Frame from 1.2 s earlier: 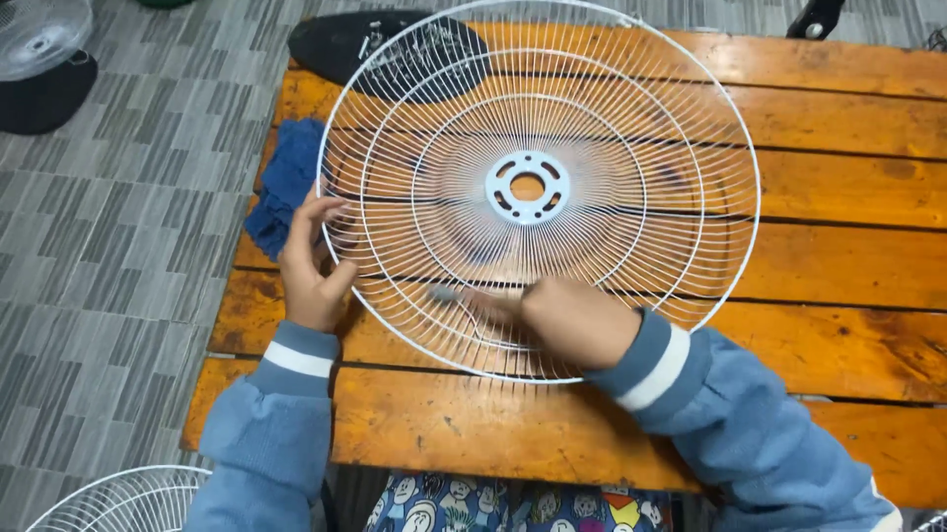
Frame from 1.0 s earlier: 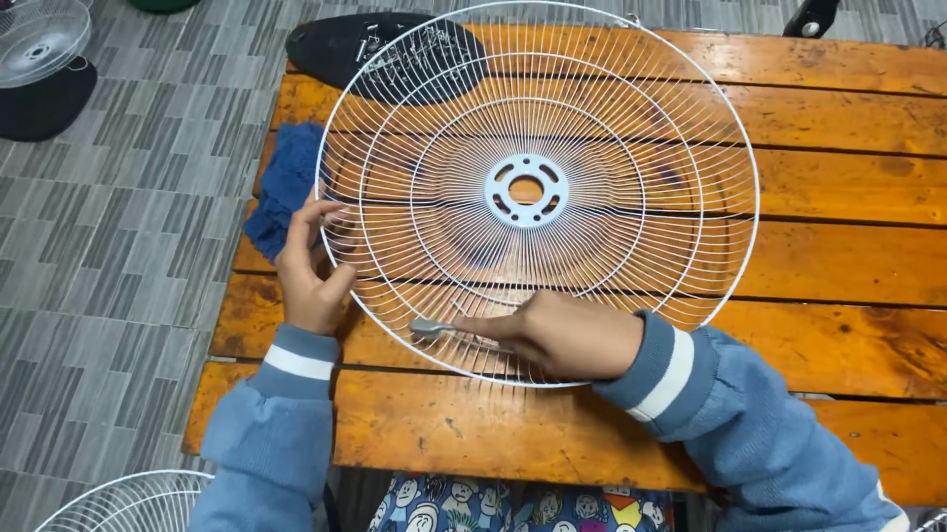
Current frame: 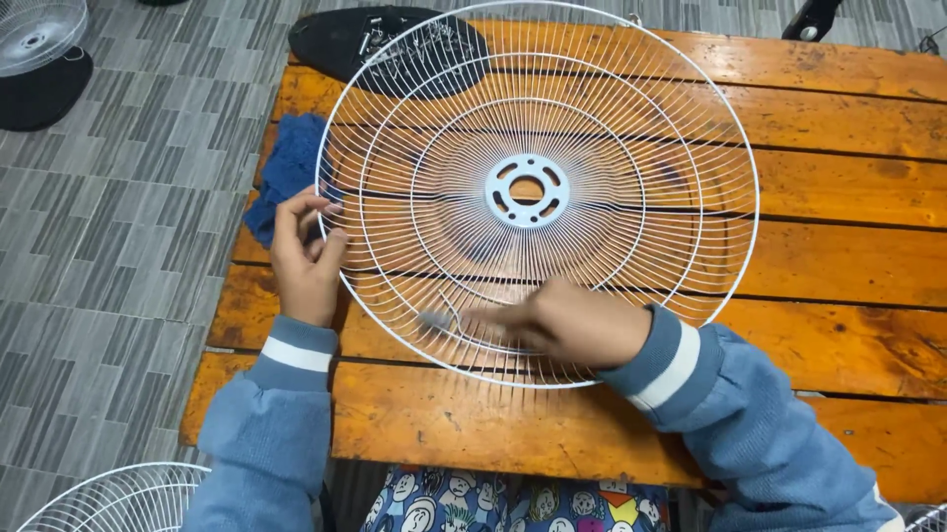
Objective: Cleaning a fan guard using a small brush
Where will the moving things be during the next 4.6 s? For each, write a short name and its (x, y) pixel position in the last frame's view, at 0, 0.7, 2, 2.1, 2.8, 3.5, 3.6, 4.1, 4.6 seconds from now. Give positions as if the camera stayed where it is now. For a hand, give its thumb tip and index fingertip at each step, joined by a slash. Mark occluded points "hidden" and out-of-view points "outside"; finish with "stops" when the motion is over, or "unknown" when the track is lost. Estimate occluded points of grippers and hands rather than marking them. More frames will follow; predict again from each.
small grey brush: (459, 322) (454, 318) (455, 308) (458, 301) (478, 281) (475, 291) (479, 288) (459, 313) (485, 287)
left hand: (342, 235)/(323, 204) (347, 224)/(317, 195) (357, 236)/(317, 191) (349, 227)/(313, 187) (349, 222)/(314, 188) (365, 249)/(323, 201) (353, 241)/(319, 200) (374, 254)/(319, 201) (362, 238)/(317, 203)
right hand: (514, 326)/(482, 314) (513, 330)/(467, 308) (506, 330)/(469, 308) (510, 328)/(479, 311) (519, 314)/(492, 299) (522, 325)/(482, 301) (533, 322)/(490, 299) (514, 336)/(468, 311) (534, 319)/(491, 299)

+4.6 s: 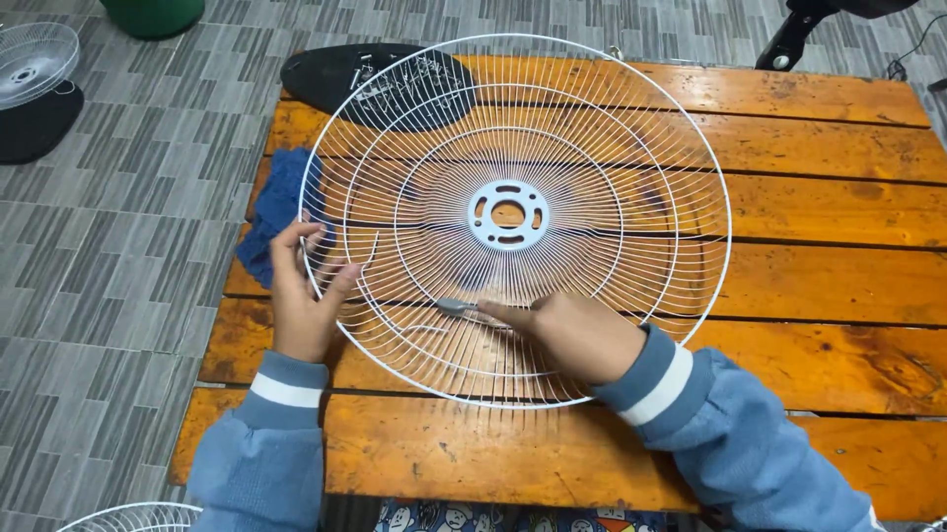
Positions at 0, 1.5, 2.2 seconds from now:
small grey brush: (475, 309) (448, 347) (461, 347)
right hand: (524, 340)/(481, 321) (510, 367)/(465, 346) (506, 367)/(469, 328)

